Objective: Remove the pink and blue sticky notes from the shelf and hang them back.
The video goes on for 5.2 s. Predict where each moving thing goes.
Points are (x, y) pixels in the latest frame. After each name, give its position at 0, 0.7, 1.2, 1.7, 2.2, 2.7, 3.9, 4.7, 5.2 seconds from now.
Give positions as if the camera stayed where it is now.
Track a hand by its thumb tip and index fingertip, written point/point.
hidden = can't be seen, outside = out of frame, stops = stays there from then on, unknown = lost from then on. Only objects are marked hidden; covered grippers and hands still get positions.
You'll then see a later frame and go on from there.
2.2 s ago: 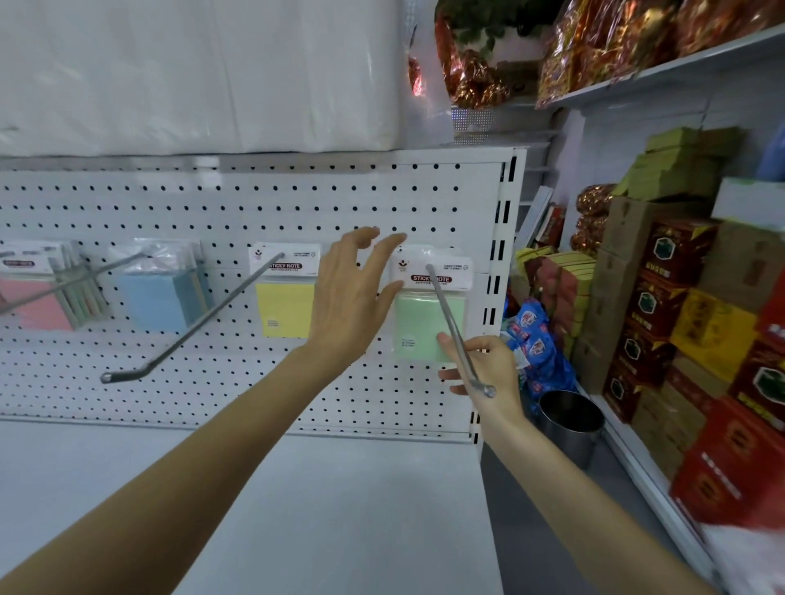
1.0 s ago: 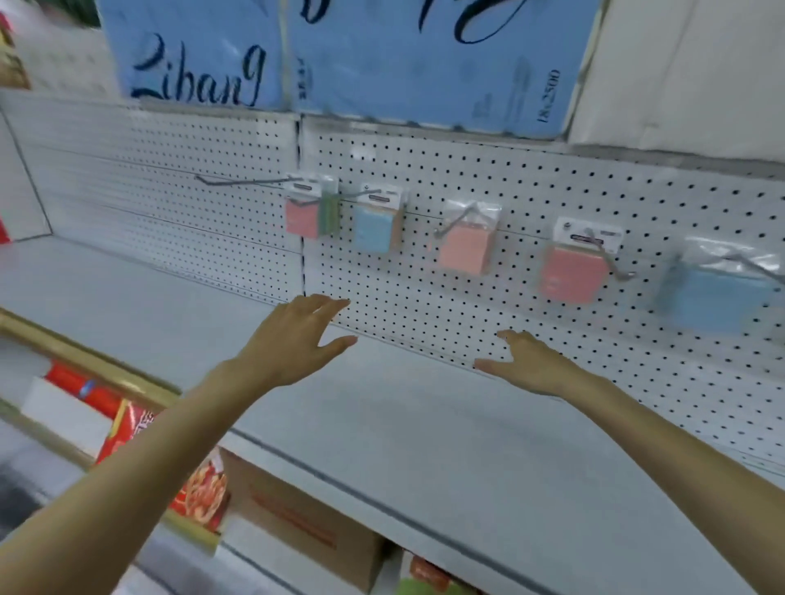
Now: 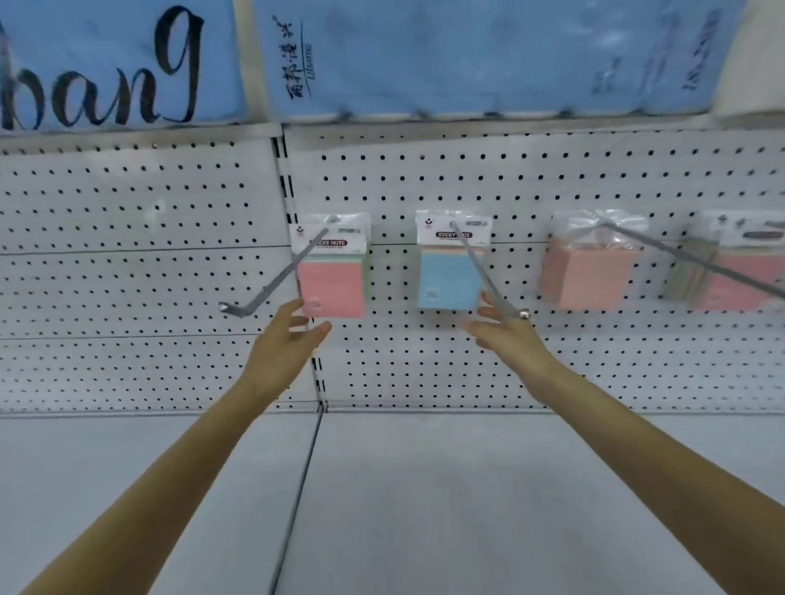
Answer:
pink sticky note pack with printed header: (332, 277) (346, 276) (300, 334) (208, 588) outside outside outside outside outside
blue sticky note pack with printed header: (449, 269) (441, 270) (454, 330) outside hidden outside outside outside outside
left hand: (328, 319)/(310, 294) (336, 308)/(340, 321) (267, 382)/(280, 390) outside outside outside outside outside outside
right hand: (462, 320)/(474, 291) (449, 302)/(449, 304) (463, 378)/(456, 379) outside unknown

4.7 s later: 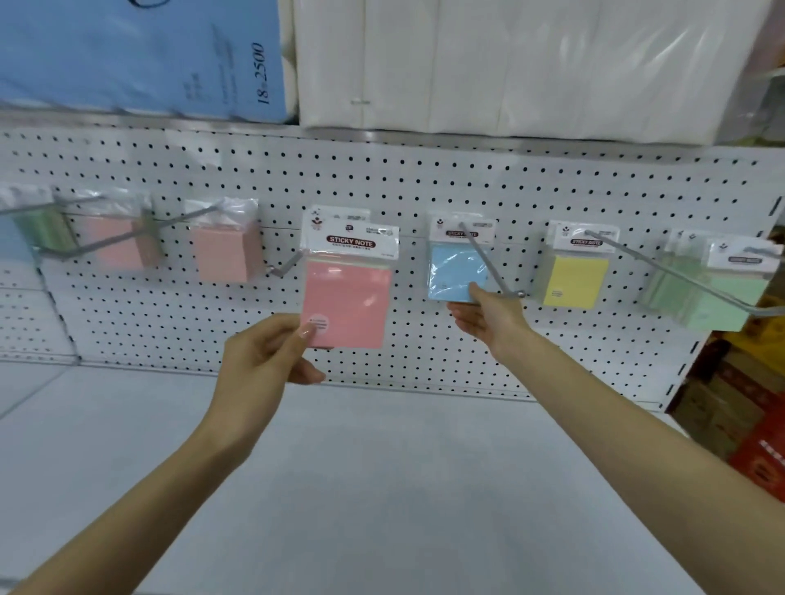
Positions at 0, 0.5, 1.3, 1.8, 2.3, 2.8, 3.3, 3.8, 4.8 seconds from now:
pink sticky note pack with printed header: (347, 288) (361, 331) (288, 337) (300, 330) (300, 324) (289, 331) (291, 329) (295, 333) (322, 288)
left hand: (317, 323)/(325, 324) (327, 365)/(341, 366) (245, 263)/(227, 278) (267, 251)/(261, 257) (271, 247)/(259, 251) (269, 260)/(262, 259) (275, 256)/(270, 260) (282, 256)/(273, 263) (294, 236)/(288, 208)
right hand: (471, 290)/(462, 298) (405, 353)/(386, 370) (314, 355)/(311, 373) (324, 343)/(334, 365) (323, 338)/(330, 353) (314, 345)/(313, 360) (318, 344)/(307, 353) (307, 354)/(319, 365) (331, 314)/(334, 324)

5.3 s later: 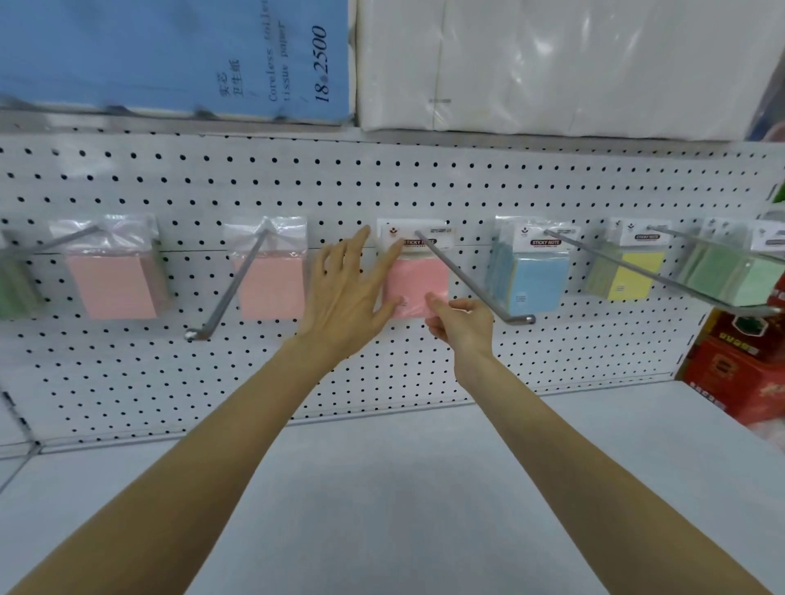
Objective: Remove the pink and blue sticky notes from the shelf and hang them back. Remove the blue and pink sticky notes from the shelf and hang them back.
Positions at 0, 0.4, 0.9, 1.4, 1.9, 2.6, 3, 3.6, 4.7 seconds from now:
pale pink sticky note pack with plain header: (112, 276) (112, 276) (112, 276) (112, 276) (103, 278) (61, 281) outside outside (248, 408)
left hand: (396, 294)/(389, 246) (364, 336)/(360, 281) (31, 487)/(21, 405) outside outside outside outside unknown
right hand: (427, 293)/(448, 303) (422, 322)/(437, 333) (216, 433)/(253, 369) (113, 335)/(178, 283) (102, 320)/(143, 313) (64, 309)/(73, 316) outside unknown

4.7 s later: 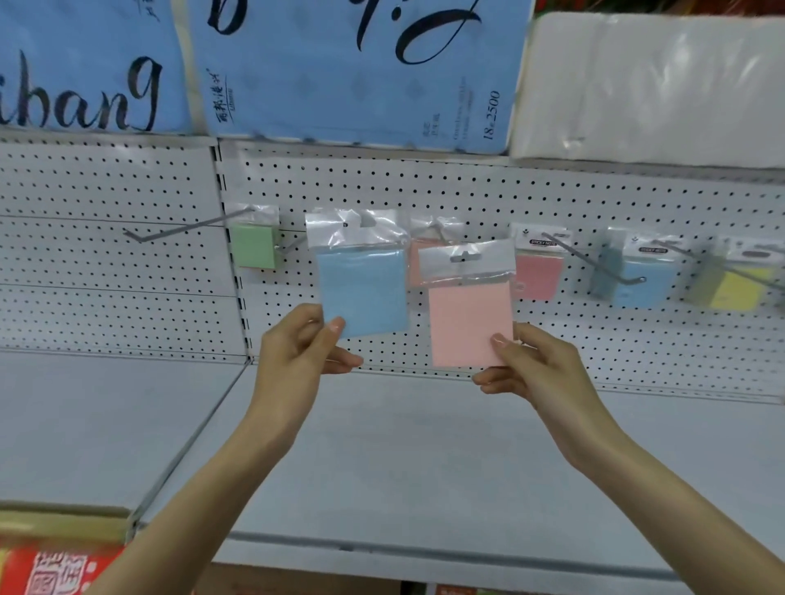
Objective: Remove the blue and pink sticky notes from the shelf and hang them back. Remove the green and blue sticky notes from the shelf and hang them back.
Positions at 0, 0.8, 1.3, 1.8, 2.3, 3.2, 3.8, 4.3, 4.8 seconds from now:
blue sticky note pack with plain header: (362, 277) (371, 282) (363, 290) (563, 376) outside outside (660, 280) (658, 276) (650, 281)
pale pink sticky note pack with plain header: (471, 310) (438, 265) (434, 260) stops
left hand: (337, 318)/(348, 316) (346, 312)/(355, 309) (341, 317)/(350, 317) (546, 421)/(551, 420) outside (755, 295)/(759, 305) (633, 251)/(622, 246) (644, 272)/(627, 242) (660, 372)/(640, 322)
right hand: (496, 339)/(480, 340) (449, 282)/(443, 288) (453, 288)/(449, 307) (597, 399)/(594, 409) outside outside (669, 295)/(671, 305) (671, 292)/(688, 310) (710, 366)/(709, 326)

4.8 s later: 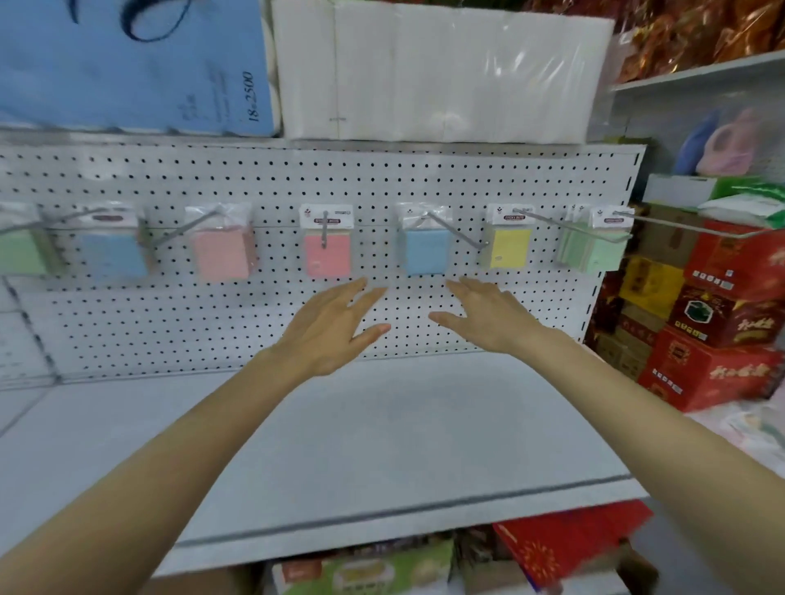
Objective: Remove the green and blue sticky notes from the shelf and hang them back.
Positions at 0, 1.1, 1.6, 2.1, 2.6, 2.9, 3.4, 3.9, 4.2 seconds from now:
green sticky note pack with plain header: (20, 247) (20, 247) (20, 247) (41, 240) outside outside outside (1, 424) (234, 373)
blue sticky note pack with printed header: (113, 247) (113, 247) (113, 247) (110, 244) (59, 243) outside outside (129, 474) (361, 395)
left hand: (379, 325)/(376, 283) outside (4, 274)/(2, 255) (9, 270)/(16, 265) outside outside outside outside (198, 417)/(215, 410)
right hand: (426, 314)/(442, 280) (84, 296)/(141, 266) (98, 276)/(137, 260) (109, 266)/(130, 266) (73, 268)/(76, 271) outside outside (187, 533)/(182, 504) (419, 425)/(405, 409)

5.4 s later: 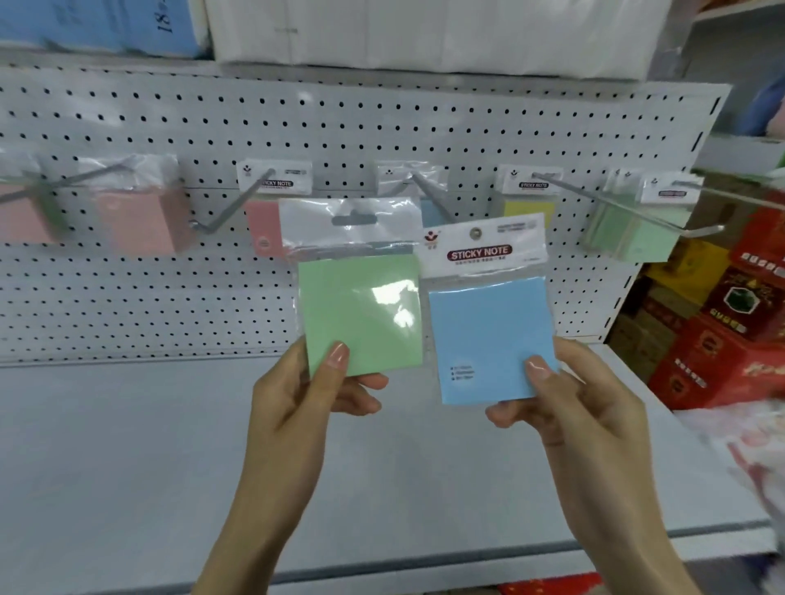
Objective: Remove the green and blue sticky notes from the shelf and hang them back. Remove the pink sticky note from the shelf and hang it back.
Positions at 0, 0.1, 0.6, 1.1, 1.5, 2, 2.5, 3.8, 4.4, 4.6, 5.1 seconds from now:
green sticky note pack with plain header: (359, 294) (358, 296) (357, 301) (329, 340) (482, 382) outside outside (685, 219) (678, 224) (678, 224) hidden
blue sticky note pack with printed header: (491, 319) (489, 324) (447, 262) (412, 222) stops
left hand: (343, 346)/(363, 340) (342, 350)/(366, 343) (335, 354)/(357, 345) (312, 393)/(334, 380) (457, 426)/(476, 439) outside outside (648, 230)/(634, 186) (523, 358)/(508, 301) (298, 427)/(291, 346) outside
right hand: (536, 366)/(512, 345) (536, 372)/(506, 348) (468, 286)/(467, 289) (431, 264)/(434, 276) (507, 404)/(493, 419) outside outside (658, 241)/(647, 252) (603, 319)/(610, 294) (458, 373)/(473, 317) (1, 400)/(74, 300)

